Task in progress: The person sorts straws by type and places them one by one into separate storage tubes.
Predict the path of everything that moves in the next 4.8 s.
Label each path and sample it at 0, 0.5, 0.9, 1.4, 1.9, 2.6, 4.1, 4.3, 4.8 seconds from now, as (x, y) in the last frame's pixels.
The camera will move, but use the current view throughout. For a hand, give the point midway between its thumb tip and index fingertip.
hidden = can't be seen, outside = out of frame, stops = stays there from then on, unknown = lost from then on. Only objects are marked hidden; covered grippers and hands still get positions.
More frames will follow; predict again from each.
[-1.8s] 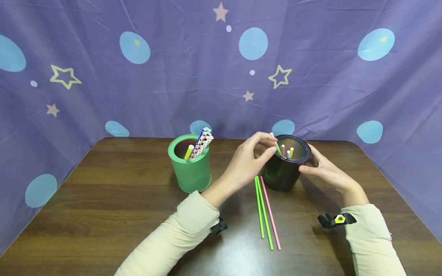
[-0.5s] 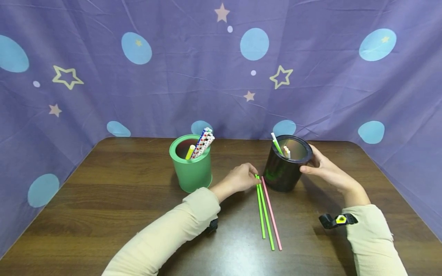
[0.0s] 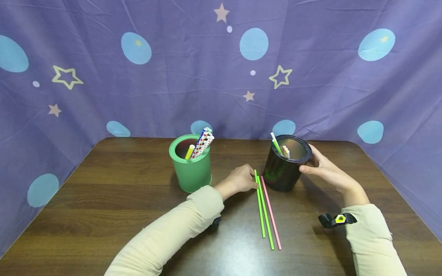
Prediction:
green straw: (260, 204) (241, 194) (240, 195) (237, 195) (240, 187) (252, 159) (264, 133) (265, 133) (272, 143)
left hand: (251, 180) (245, 180) (247, 181) (245, 180) (247, 168) (254, 141) (252, 123) (253, 123) (261, 135)

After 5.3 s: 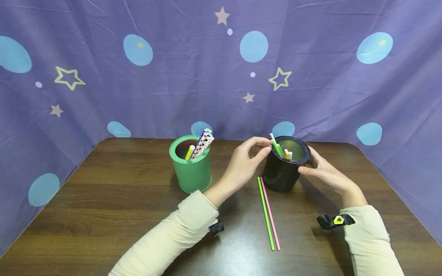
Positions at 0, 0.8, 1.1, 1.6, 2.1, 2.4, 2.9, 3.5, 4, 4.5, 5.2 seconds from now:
green straw: (266, 213) (266, 213) (266, 213) (267, 214) (255, 212) (242, 205) (241, 204) (245, 192) (250, 177) (254, 158) (257, 132)
left hand: (266, 146) (260, 172) (259, 182) (258, 188) (254, 187) (248, 186) (248, 184) (252, 170) (252, 155) (254, 139) (247, 120)

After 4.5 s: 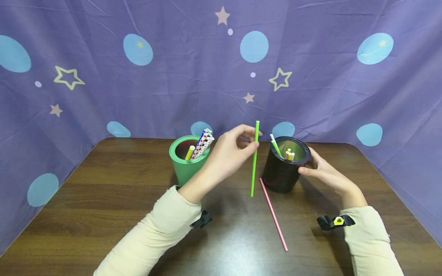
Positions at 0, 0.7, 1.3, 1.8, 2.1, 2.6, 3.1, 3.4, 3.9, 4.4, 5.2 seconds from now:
green straw: (255, 159) (258, 133) (266, 137) (273, 146) (274, 149) hidden hidden hidden hidden hidden hidden
pink straw: (274, 215) (274, 215) (274, 215) (274, 215) (274, 215) (274, 215) (274, 215) (274, 215) (274, 215) (271, 215) (244, 207)
left hand: (254, 139) (248, 121) (254, 126) (264, 139) (265, 142) (264, 149) (263, 165) (263, 178) (260, 188) (256, 187) (252, 185)

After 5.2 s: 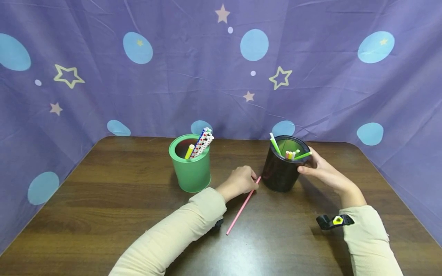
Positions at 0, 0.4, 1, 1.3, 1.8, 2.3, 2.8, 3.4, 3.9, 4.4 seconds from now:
pink straw: (244, 205) (243, 204) (243, 202) (245, 198) (243, 181) (253, 162) (253, 139) (264, 133) (275, 149) (281, 153)
left hand: (252, 183) (253, 185) (253, 181) (254, 174) (248, 155) (249, 141) (240, 122) (246, 128) (261, 140) (269, 148)

